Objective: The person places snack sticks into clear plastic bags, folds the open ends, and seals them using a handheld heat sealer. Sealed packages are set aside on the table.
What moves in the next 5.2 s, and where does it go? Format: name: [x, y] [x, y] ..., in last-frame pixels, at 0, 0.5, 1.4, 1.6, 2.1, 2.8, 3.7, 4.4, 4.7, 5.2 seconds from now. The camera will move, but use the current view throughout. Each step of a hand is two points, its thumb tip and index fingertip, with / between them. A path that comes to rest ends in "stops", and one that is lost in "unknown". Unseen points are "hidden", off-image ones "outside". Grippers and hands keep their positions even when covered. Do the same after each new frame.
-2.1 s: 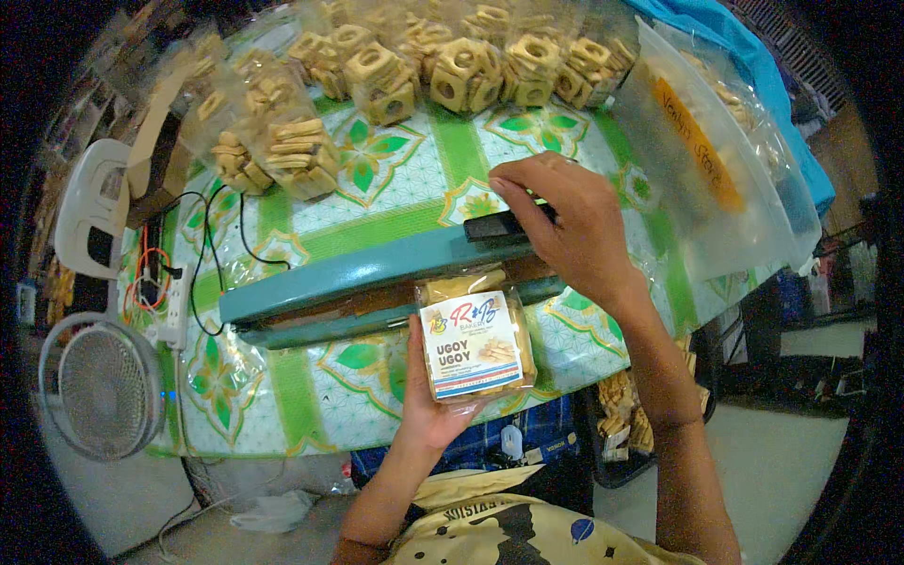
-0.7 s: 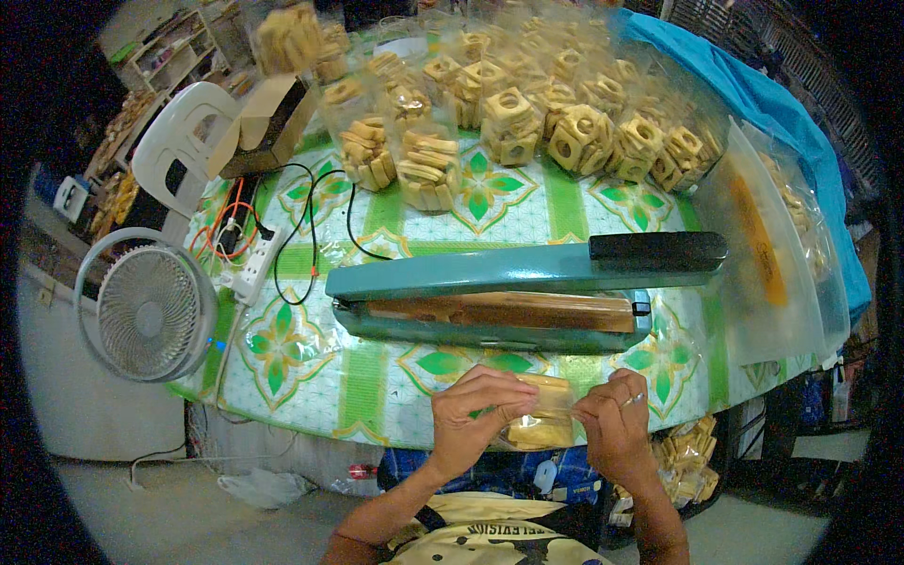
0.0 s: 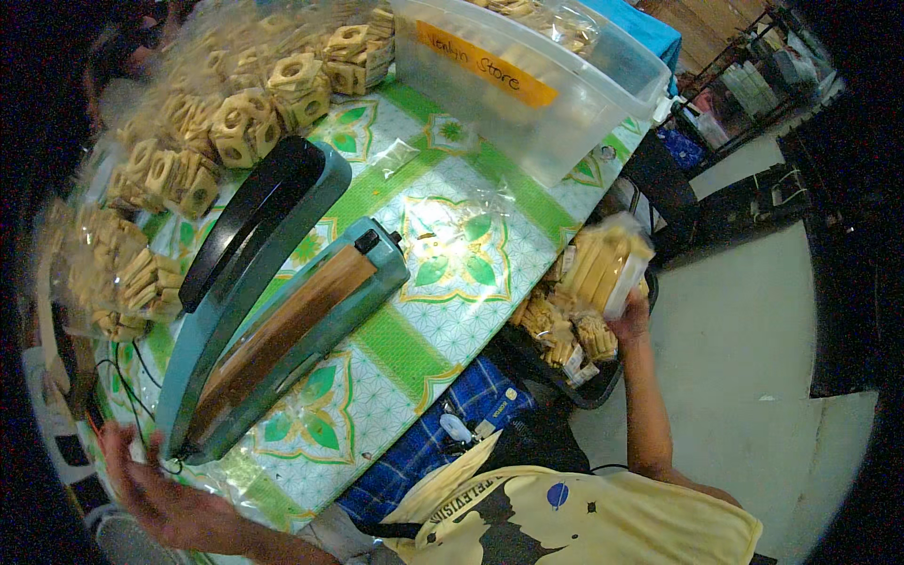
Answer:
clear labeled bag of snack sticks: [148, 281] [148, 279] [128, 393] [379, 471] [351, 398] [358, 424] [330, 396] [357, 424] [349, 424] [343, 427]
left hand: [132, 459]/[116, 421] [135, 314]/[107, 266] unknown
right hand: [630, 294]/[603, 263] [574, 256]/[568, 255] [517, 334]/[470, 263] [472, 501]/[332, 359] [365, 442]/[356, 337] [372, 450]/[351, 374] [366, 453]/[346, 374] [365, 451]/[343, 375] stops

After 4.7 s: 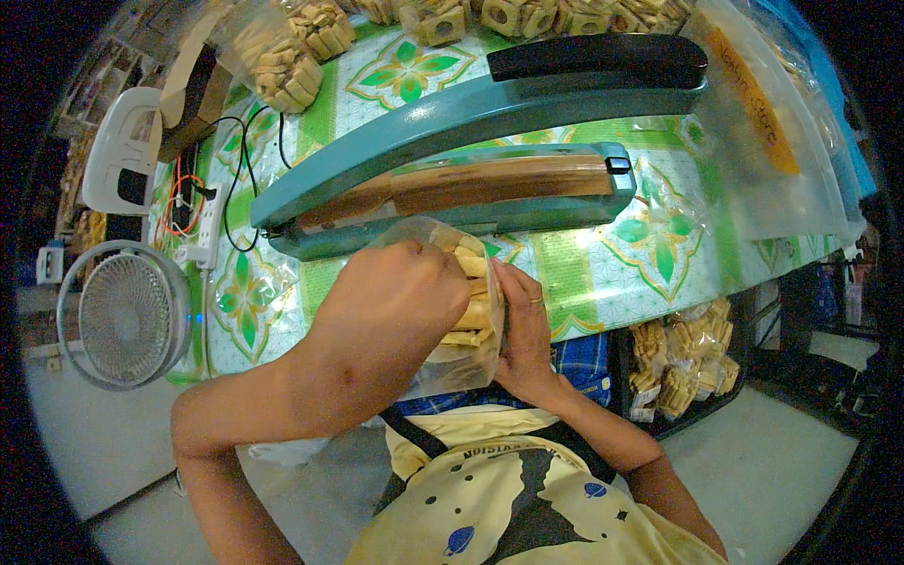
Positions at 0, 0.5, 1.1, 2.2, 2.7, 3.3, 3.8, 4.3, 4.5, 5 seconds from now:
clear labeled bag of snack sticks: [463, 311] [456, 310] [469, 314] [448, 297] [474, 298] [466, 292] [472, 284] [470, 280] [472, 280] [475, 275]
left hand: [409, 314]/[432, 286] [417, 302]/[451, 264] [438, 296]/[456, 277] [345, 292]/[398, 234] [401, 265]/[444, 240] [422, 248]/[434, 251] [460, 358]/[445, 306] [462, 331]/[443, 321] [479, 334]/[455, 319] [456, 311]/[444, 299]
right hand: [464, 343]/[500, 260] [465, 341]/[499, 260] [463, 344]/[501, 263] [519, 339]/[523, 224] [523, 263]/[514, 224] [510, 247]/[511, 241] [493, 359]/[514, 295] [513, 321]/[523, 308] [503, 326]/[513, 311] [514, 303]/[523, 289]

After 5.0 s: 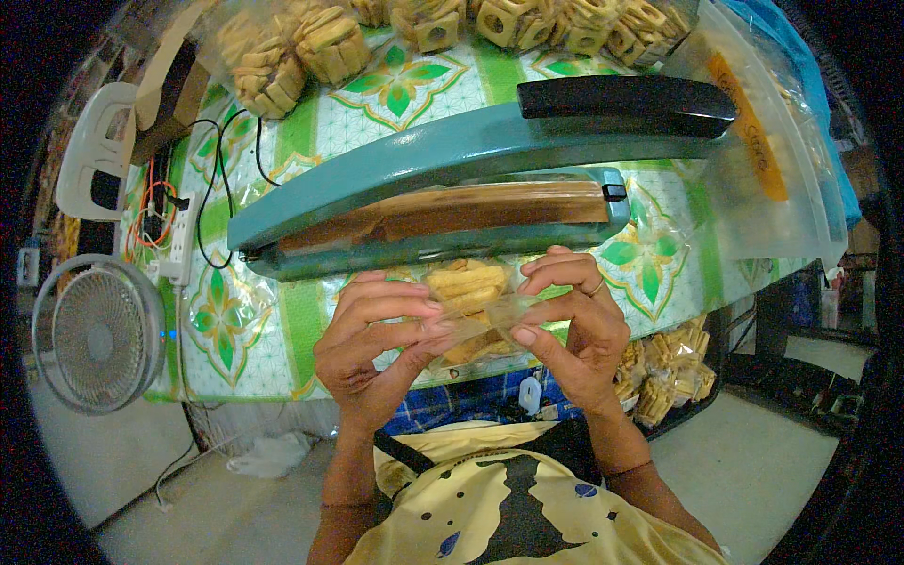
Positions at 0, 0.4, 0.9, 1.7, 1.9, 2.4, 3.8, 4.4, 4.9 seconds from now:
clear labeled bag of snack sticks: [470, 307] [469, 305] [477, 303] [479, 303] [468, 301] [477, 308] [513, 277] stops
teal heat sealer with black handle: [445, 186] [445, 186] [445, 186] [445, 186] [445, 186] [445, 186] [445, 186] [444, 204] [443, 215]
left hand: [450, 343]/[438, 332] [451, 357]/[448, 342] [465, 350]/[471, 331] [458, 335]/[420, 312] [463, 336]/[450, 312] [461, 340]/[472, 333] [434, 251]/[518, 244] [438, 258]/[522, 249] [431, 261]/[514, 251]
right hand: [510, 335]/[519, 322] [514, 335]/[508, 328] [516, 331]/[514, 325] [531, 324]/[516, 300] [508, 332]/[486, 303] [512, 343]/[499, 322] [527, 168]/[534, 147] [521, 118]/[528, 130] [521, 148]/[522, 158]

